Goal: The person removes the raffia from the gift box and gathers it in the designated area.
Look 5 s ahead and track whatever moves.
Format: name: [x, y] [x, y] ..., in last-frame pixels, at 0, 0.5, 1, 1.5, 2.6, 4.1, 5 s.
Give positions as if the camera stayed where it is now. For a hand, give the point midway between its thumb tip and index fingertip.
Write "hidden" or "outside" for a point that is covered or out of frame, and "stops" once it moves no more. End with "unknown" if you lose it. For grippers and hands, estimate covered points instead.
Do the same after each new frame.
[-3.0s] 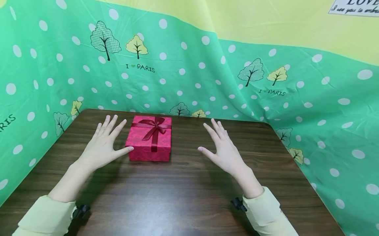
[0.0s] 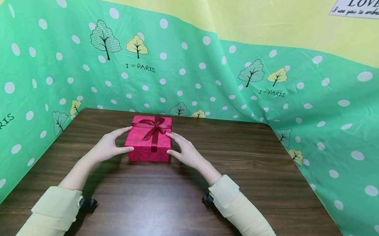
red gift box lid with ribbon bow: [150, 132] [150, 133] [150, 132] [150, 131] [149, 125] [144, 108] [140, 108]
right hand: [172, 143] [172, 143] [173, 142] [173, 141] [175, 133] [179, 122] [174, 118]

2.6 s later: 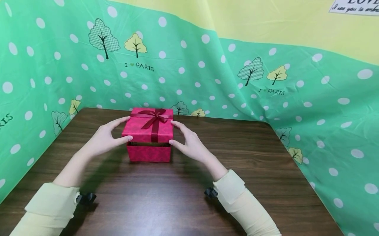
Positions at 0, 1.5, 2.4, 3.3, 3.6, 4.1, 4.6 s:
red gift box lid with ribbon bow: [149, 124] [143, 107] [139, 107] [129, 120] [123, 123] [114, 125] [105, 129]
left hand: [136, 127] [124, 113] [119, 112] [105, 120] [99, 122] [89, 123] [81, 127]
right hand: [175, 132] [178, 121] [173, 117] [160, 126] [155, 129] [146, 129] [137, 133]

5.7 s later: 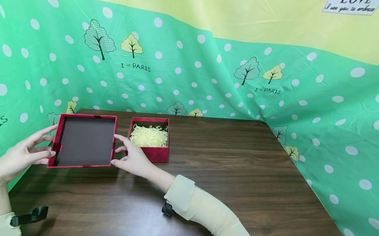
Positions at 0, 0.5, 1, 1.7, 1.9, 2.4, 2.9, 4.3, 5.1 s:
red gift box lid with ribbon bow: [85, 141] [78, 146] [80, 149] [85, 154] stops
left hand: [59, 139] [55, 142] [58, 143] [66, 149] [67, 150] [71, 150] [71, 149] [96, 133] [123, 132]
right hand: [116, 149] [111, 154] [109, 157] [110, 162] [111, 162] [111, 162] [111, 164] [133, 155] [157, 131]

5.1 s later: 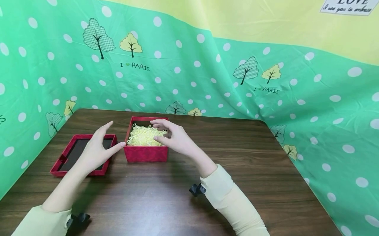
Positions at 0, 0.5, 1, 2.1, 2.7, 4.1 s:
left hand: [122, 132] [135, 134] [139, 134] stops
right hand: [157, 131] [157, 129] [152, 129] [148, 138] [150, 139] [154, 131]

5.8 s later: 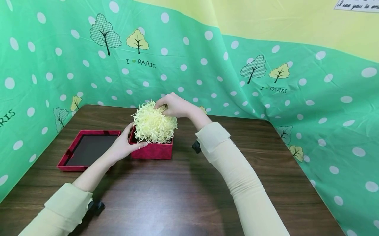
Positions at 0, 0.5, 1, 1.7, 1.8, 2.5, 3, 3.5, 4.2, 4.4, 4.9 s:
clump of pale yellow raffia: [155, 123] [158, 120] [164, 117] [182, 115] [184, 115] [203, 121] [218, 124] [232, 126] [238, 131] [237, 132] [237, 135]
right hand: [165, 110] [168, 105] [174, 101] [192, 97] [194, 97] [217, 105] [233, 109] [248, 114] [252, 120] [252, 121] [251, 125]

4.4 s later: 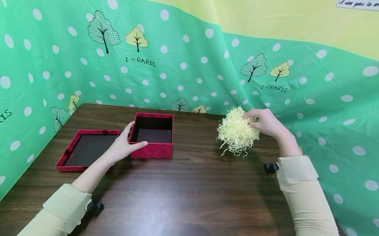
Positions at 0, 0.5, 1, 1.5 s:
clump of pale yellow raffia: [238, 131] [238, 134] [235, 137] [232, 140]
right hand: [252, 120] [252, 124] [248, 129] [243, 133]

